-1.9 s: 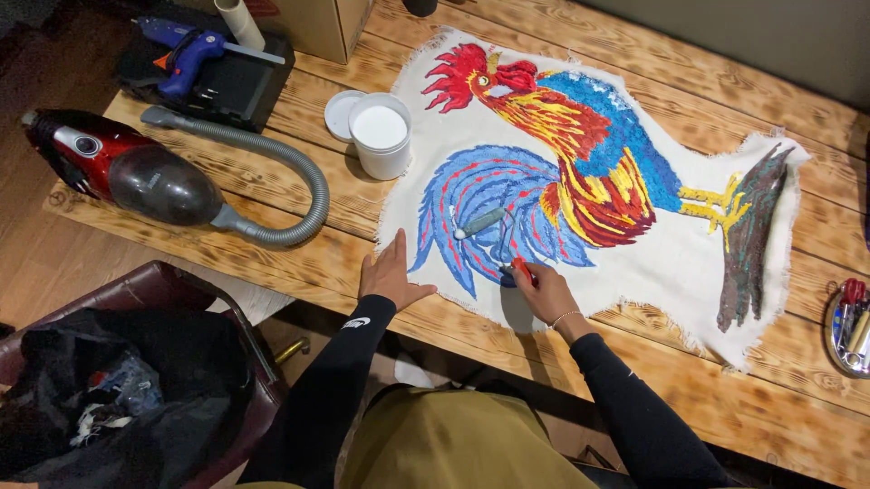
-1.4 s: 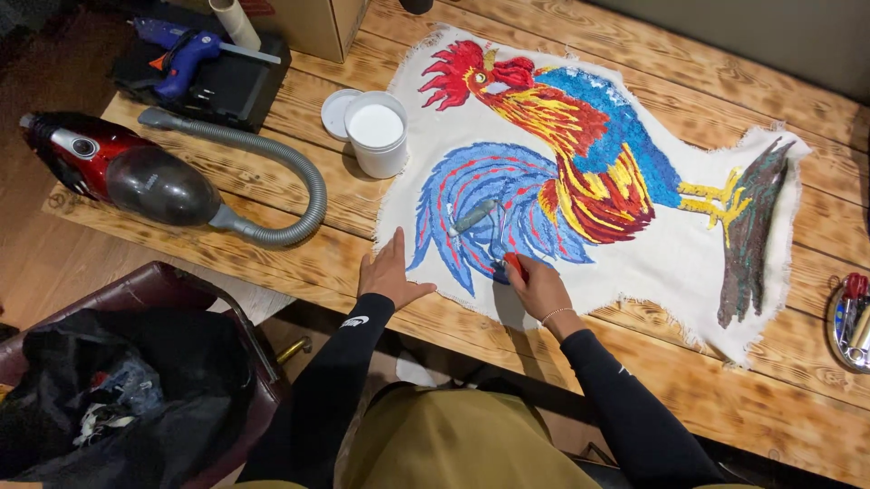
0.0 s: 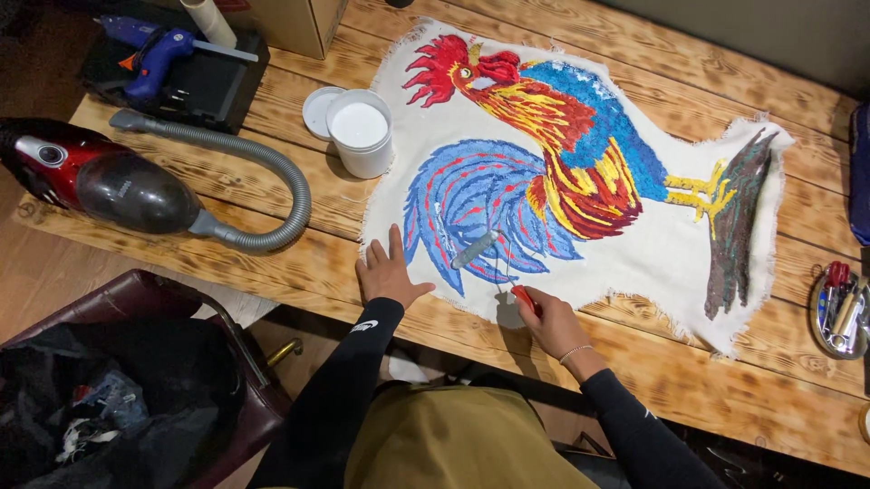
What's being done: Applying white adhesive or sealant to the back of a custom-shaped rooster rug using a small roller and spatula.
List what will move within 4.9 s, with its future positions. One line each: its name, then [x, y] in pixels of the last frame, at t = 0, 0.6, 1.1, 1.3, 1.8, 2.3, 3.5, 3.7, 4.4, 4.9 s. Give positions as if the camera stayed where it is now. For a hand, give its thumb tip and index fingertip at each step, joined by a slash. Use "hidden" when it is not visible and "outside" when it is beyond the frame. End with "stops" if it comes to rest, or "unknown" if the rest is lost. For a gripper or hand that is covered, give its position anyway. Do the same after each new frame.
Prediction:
small paint roller with red handle: [498, 270] [486, 248] [487, 249] [483, 239] [482, 219] [487, 244] [507, 262] [489, 251] [494, 257] [503, 270]
right hand: [516, 300]/[520, 292] [499, 276]/[501, 276] [495, 271]/[498, 275] [490, 262]/[493, 266] [488, 242]/[489, 254] [495, 264]/[503, 259] [530, 289]/[531, 279] [519, 276]/[520, 265] [518, 277]/[519, 266] [517, 292]/[522, 286]

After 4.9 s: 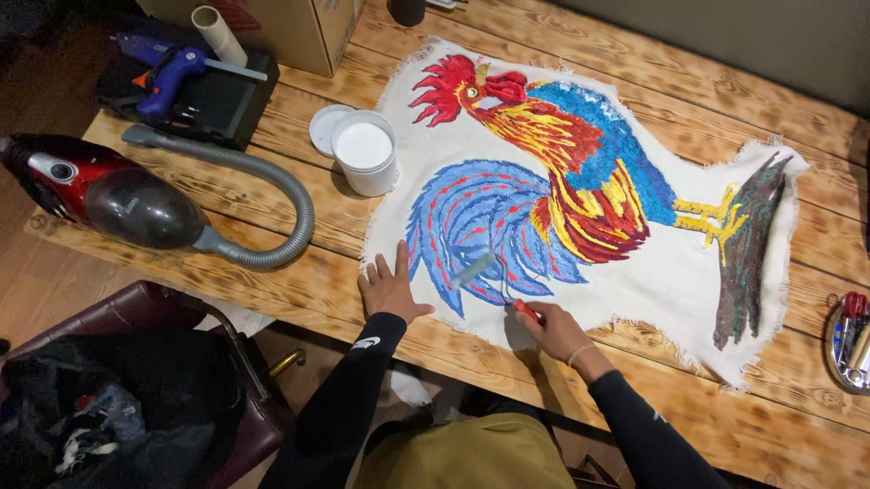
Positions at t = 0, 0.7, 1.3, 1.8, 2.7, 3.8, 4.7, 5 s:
small paint roller with red handle: [502, 288] [477, 277] [491, 285] [506, 299] [519, 277] [620, 247] [635, 248] [638, 249]
left hand: [432, 312]/[400, 240] [430, 314]/[397, 241] [430, 315]/[395, 243] [429, 317]/[396, 242] [426, 317]/[398, 242] [426, 319]/[395, 246] [411, 215]/[345, 189] [399, 201]/[338, 176]
right hand: [515, 311]/[521, 304] [485, 300]/[492, 297] [503, 314]/[509, 310] [524, 322]/[531, 319] [536, 298]/[543, 298] [631, 263]/[628, 270] [647, 279]/[652, 267] [639, 280]/[643, 274]

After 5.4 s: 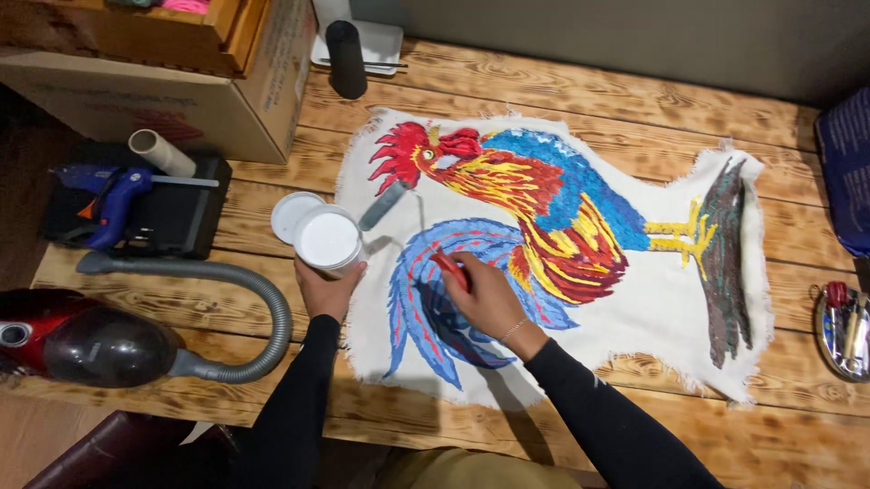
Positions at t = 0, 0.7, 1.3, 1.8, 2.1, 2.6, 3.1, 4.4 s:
small paint roller with red handle: [420, 231] [380, 220] [376, 257] [574, 291] [632, 293] [596, 255] [584, 233] [583, 233]
left hand: [365, 265]/[301, 246] [360, 271]/[305, 263] [340, 292]/[316, 284] [416, 301]/[411, 290] [502, 315]/[501, 305] [569, 340]/[568, 327] [579, 336]/[576, 322] [598, 345]/[595, 346]
right hand: [445, 277]/[450, 259] [398, 258]/[402, 267] [407, 263]/[393, 287] [589, 314]/[571, 327] [636, 326]/[625, 331] [606, 288]/[610, 287] [594, 264]/[600, 266] [597, 261]/[601, 265]

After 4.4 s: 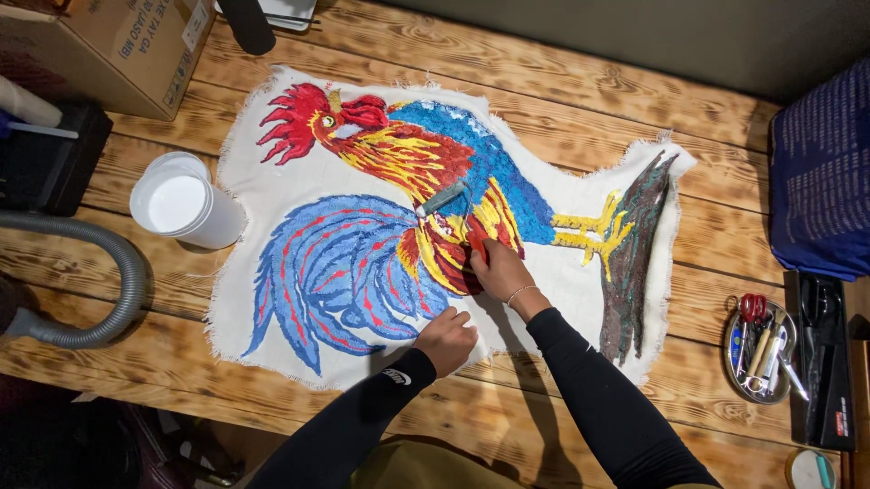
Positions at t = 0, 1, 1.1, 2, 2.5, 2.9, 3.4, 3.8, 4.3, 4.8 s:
small paint roller with red handle: [465, 220] [514, 265] [506, 267] [501, 242] [501, 231] [471, 207] [452, 202] [489, 247] [473, 229] [450, 207]
right hand: [473, 252]/[484, 256] [536, 308]/[544, 297] [525, 310]/[533, 301] [524, 269]/[518, 276] [529, 247]/[527, 257] [492, 223]/[496, 227] [471, 221]/[477, 229] [514, 265]/[519, 268] [490, 253]/[497, 260] [464, 227]/[474, 235]

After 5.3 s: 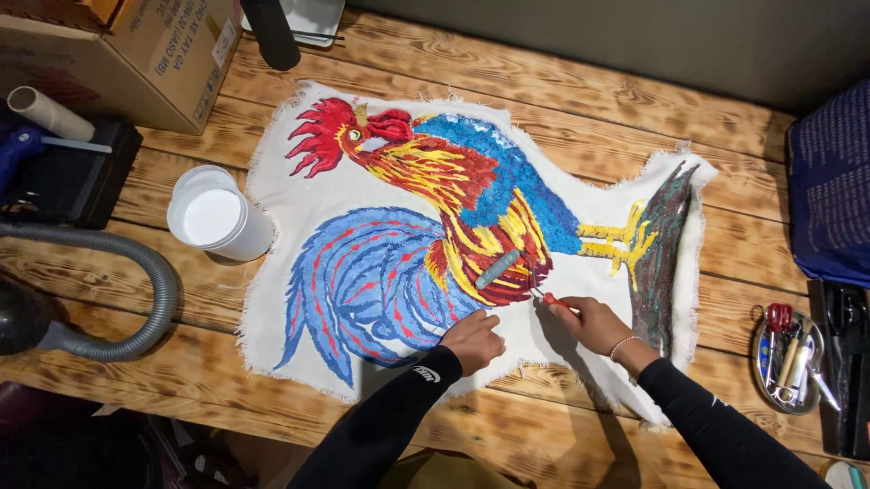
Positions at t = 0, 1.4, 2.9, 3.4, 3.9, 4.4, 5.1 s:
small paint roller with red handle: [527, 284] [480, 258] [245, 233] [484, 285] [478, 281] [467, 271] [478, 269]
left hand: [497, 350]/[490, 354] [473, 351]/[477, 348] [287, 294]/[287, 297] [344, 284]/[340, 282] [360, 281]/[357, 279] [362, 282]/[360, 280] [366, 285]/[365, 283]
right hand: [553, 306]/[555, 303] [497, 292]/[495, 297] [282, 245]/[263, 266] [486, 312]/[482, 327] [483, 311]/[493, 312] [472, 307]/[483, 300] [484, 304]/[493, 304]

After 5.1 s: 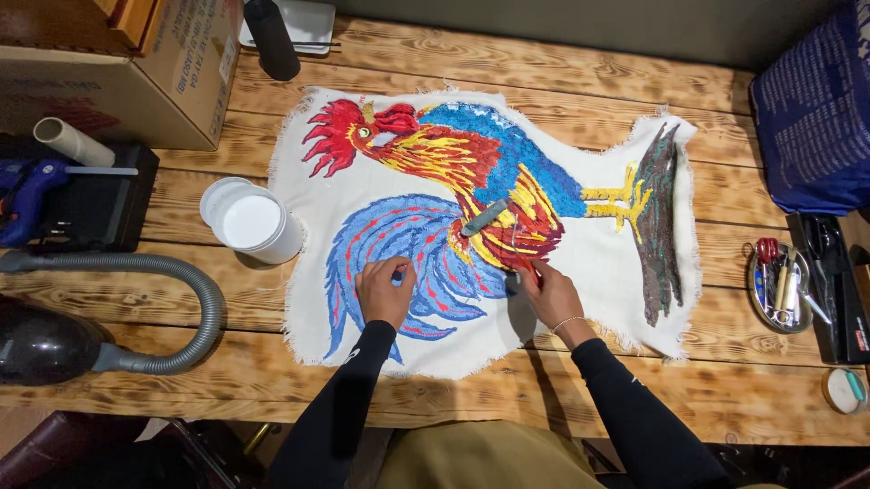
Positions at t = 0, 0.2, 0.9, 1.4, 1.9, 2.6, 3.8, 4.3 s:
small paint roller with red handle: [511, 240] [549, 250] [590, 263] [592, 267] [521, 239] [498, 253] [505, 285] [492, 254]
left hand: [411, 269]/[409, 267] [415, 269]/[413, 267] [446, 269]/[443, 267] [469, 278]/[466, 276] [466, 280]/[464, 277] [440, 274]/[437, 272] [427, 265]/[424, 264] [414, 264]/[410, 264]
right hand: [523, 271]/[529, 272] [562, 283]/[567, 278] [599, 297]/[606, 289] [604, 303]/[609, 293] [535, 264]/[532, 267] [503, 278]/[508, 288] [509, 309]/[509, 320] [494, 270]/[496, 284]

